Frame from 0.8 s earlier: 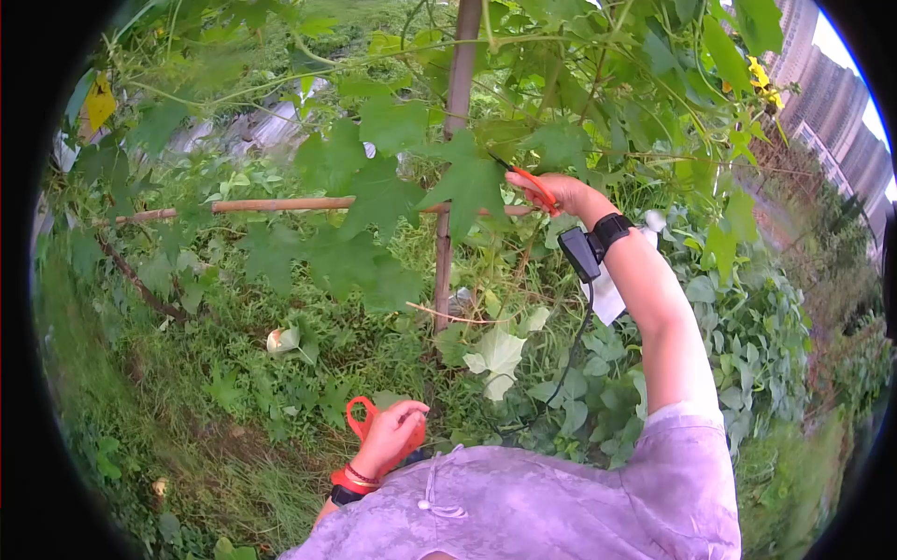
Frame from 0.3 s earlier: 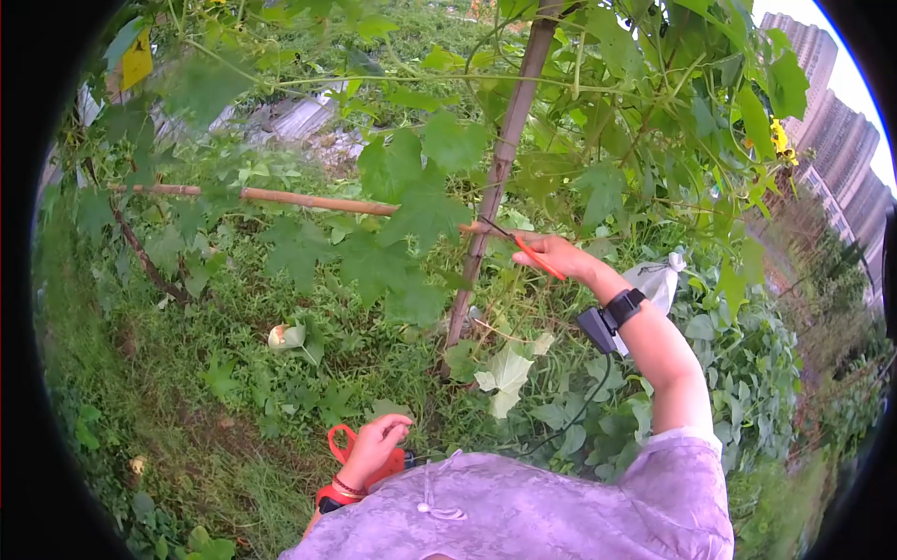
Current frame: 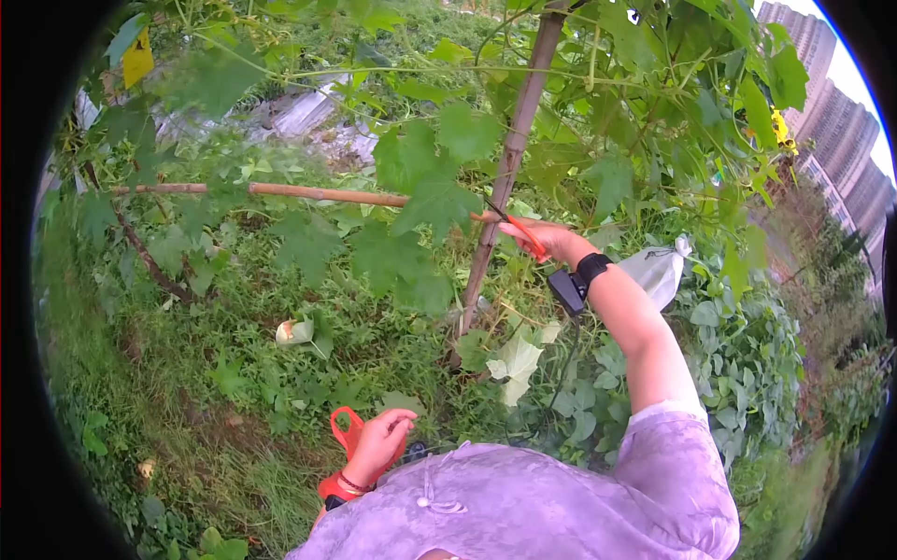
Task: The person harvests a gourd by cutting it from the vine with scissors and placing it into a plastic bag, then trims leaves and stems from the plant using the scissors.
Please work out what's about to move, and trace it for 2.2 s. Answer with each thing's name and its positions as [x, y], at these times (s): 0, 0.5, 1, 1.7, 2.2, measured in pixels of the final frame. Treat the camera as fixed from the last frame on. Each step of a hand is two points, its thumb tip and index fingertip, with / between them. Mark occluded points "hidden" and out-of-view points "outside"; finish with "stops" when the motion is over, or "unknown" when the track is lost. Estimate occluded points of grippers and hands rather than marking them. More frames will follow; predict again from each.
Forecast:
orange-handled scissors: [517, 228] [468, 206] [467, 212] [678, 423] outside
red plastic bag: [357, 448] [357, 457] [351, 461] [456, 447] [589, 476]
left hand: [406, 424]/[412, 417] [372, 438]/[377, 431] [375, 439]/[381, 433] [475, 448]/[482, 448] [593, 518]/[597, 519]
right hand: [501, 226]/[494, 219] [459, 197]/[471, 223] [463, 201]/[468, 229] [671, 418]/[663, 428] outside

